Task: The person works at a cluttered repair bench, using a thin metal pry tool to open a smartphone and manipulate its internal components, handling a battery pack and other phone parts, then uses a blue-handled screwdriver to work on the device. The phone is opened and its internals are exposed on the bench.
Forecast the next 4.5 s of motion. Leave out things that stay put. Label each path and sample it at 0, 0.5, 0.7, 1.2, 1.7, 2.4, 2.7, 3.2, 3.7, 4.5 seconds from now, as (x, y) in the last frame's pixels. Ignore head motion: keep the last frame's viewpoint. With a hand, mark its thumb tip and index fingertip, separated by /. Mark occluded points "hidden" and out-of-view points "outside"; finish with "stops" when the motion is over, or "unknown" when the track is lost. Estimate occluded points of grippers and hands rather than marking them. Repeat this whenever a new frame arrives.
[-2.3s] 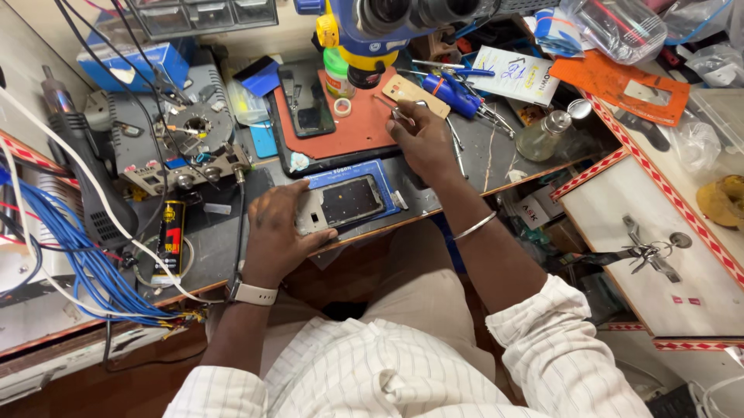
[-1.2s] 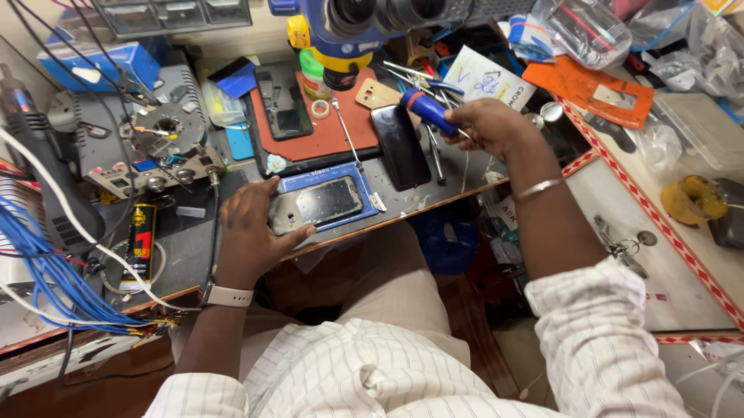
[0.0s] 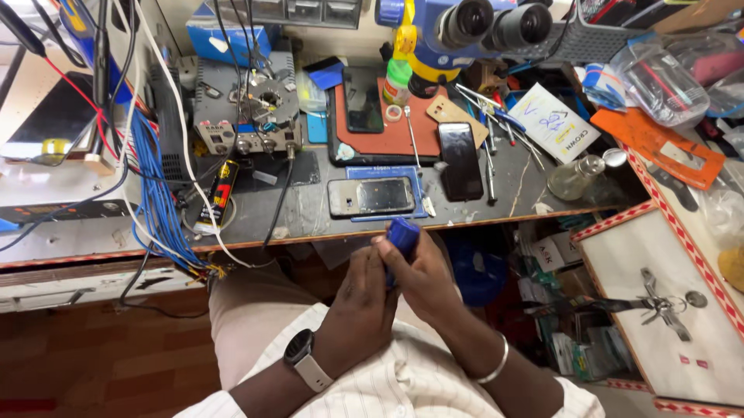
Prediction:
blue rotary tool with orange band and thin metal shaft: (400, 242) (379, 288) (375, 290) (378, 283) (358, 285) (304, 381) (221, 399) outside outside outside
left hand: (396, 287)/(382, 239) (346, 217)/(349, 205) (339, 221)/(341, 212) (244, 181)/(232, 191) (367, 252)/(369, 245) (353, 355)/(344, 344) (266, 367)/(255, 342) (14, 191)/outside (25, 185)/outside (4, 181)/outside
right hand: (382, 247)/(382, 234) (362, 289)/(359, 267) (357, 292)/(360, 271) (360, 293)/(370, 275) (391, 264)/(385, 245) (380, 314)/(368, 299) (373, 296)/(368, 264) (366, 295)/(369, 264) (372, 299)/(373, 269) (360, 299)/(369, 274)

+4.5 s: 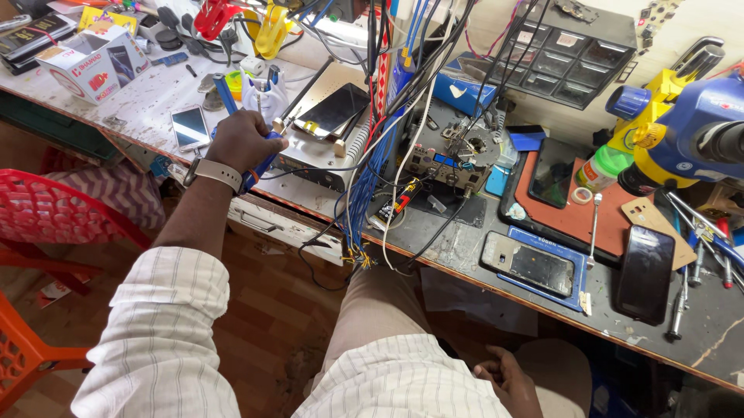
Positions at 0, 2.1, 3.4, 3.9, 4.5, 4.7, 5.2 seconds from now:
blue rotary tool with orange band and thin metal shaft: (262, 159) hidden (428, 334) (431, 341) stops
right hand: (469, 360)/(486, 341) (584, 309)/(595, 315) (509, 298)/(509, 293) (459, 293)/(457, 273) (466, 284)/(457, 275) (459, 279)/(458, 270) (465, 283)/(457, 274)

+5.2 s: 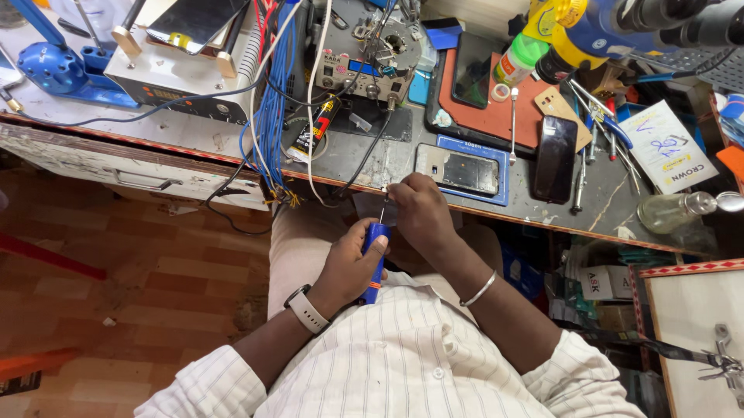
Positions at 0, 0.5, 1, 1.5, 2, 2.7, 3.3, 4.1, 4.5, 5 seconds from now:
blue rotary tool with orange band and thin metal shaft: (373, 261) (373, 262) (373, 263) (356, 266) (369, 259) (369, 260) (355, 268) (358, 250) (358, 246) (348, 257)
left hand: (385, 239)/(384, 228) (387, 241)/(381, 227) (386, 244)/(378, 232) (368, 243)/(357, 228) (370, 236)/(380, 244) (364, 237)/(379, 248) (347, 245)/(365, 258) (371, 261)/(356, 219) (365, 266)/(353, 217) (351, 278)/(342, 231)
right hand: (399, 197)/(390, 189) (398, 197)/(392, 192) (387, 197)/(389, 190) (398, 174)/(398, 171) (398, 195)/(393, 182) (390, 199)/(387, 187) (392, 175)/(389, 174) (386, 198)/(380, 184) (390, 186)/(385, 181) (392, 185)/(386, 179)

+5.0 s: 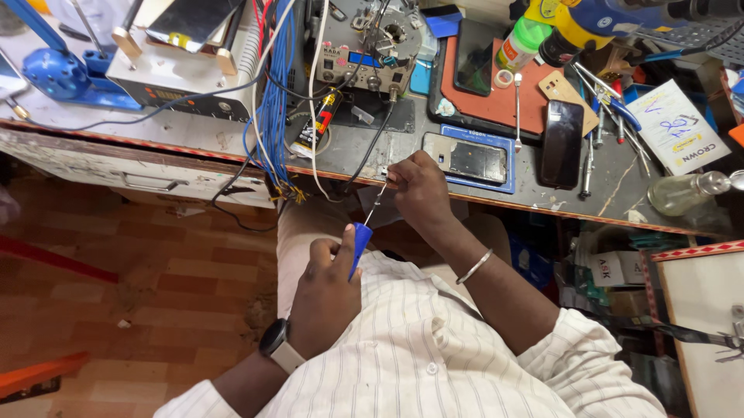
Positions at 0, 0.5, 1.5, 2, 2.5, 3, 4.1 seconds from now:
blue rotary tool with orange band and thin metal shaft: (356, 250) (365, 251) (334, 253) (355, 245) (354, 243) (351, 243) (361, 247)
small metal razor blade: (386, 173) (400, 174) (394, 180) (396, 184) (383, 176) (379, 176) (413, 168)
left hand: (360, 271)/(349, 223) (368, 245)/(376, 229) (328, 244)/(351, 243) (348, 230)/(374, 235) (344, 229)/(373, 237) (340, 230)/(366, 245) (356, 227)/(385, 234)
right hand: (397, 176)/(390, 171) (406, 177)/(404, 169) (394, 193)/(397, 177) (408, 192)/(402, 189) (395, 184)/(388, 170) (393, 191)/(382, 173) (417, 176)/(414, 167)

